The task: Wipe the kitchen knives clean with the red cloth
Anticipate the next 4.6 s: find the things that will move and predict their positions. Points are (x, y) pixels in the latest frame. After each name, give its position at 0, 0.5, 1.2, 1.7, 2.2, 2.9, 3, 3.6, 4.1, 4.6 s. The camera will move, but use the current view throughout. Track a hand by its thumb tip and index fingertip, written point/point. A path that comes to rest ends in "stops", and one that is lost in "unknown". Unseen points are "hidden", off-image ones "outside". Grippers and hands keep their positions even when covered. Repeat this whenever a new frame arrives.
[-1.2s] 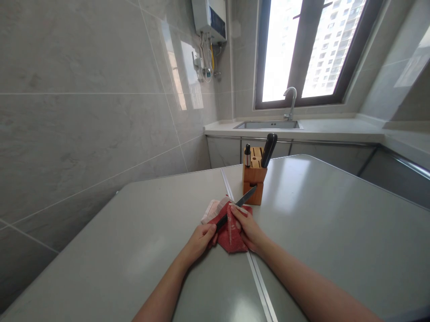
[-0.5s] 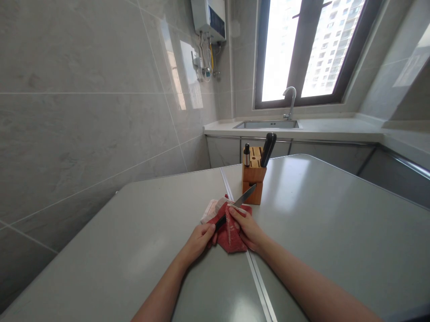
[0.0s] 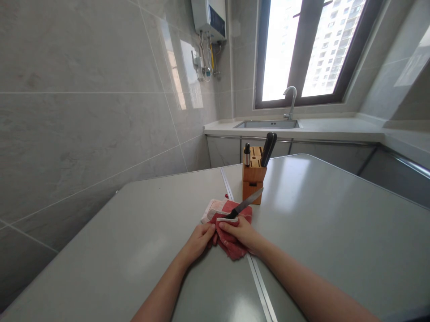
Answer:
left hand: (215, 224)/(215, 243) (211, 219)/(216, 244) (214, 223)/(213, 243) (214, 223)/(214, 244) (215, 221)/(214, 243) (218, 227)/(214, 243) (218, 227)/(214, 242) (224, 236)/(215, 242) (223, 236)/(220, 242) (221, 231)/(222, 239)

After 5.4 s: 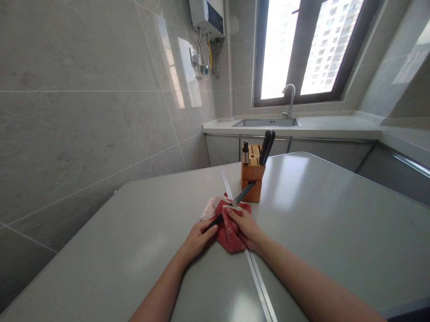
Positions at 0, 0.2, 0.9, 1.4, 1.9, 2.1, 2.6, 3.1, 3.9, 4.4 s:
left hand: (218, 226)/(222, 230) (218, 226)/(222, 230) (220, 229)/(220, 238) (221, 230)/(219, 238) (219, 228)/(220, 236) (218, 227)/(220, 235) (222, 232)/(224, 236) (224, 239)/(221, 241) (218, 227)/(216, 239) (218, 226)/(214, 240)
right hand: (228, 209)/(224, 208) (230, 205)/(227, 206) (228, 208)/(225, 209) (221, 217)/(219, 219) (227, 209)/(223, 212) (229, 207)/(225, 210) (222, 216)/(221, 214) (217, 230)/(217, 222) (223, 213)/(221, 216) (229, 205)/(225, 210)

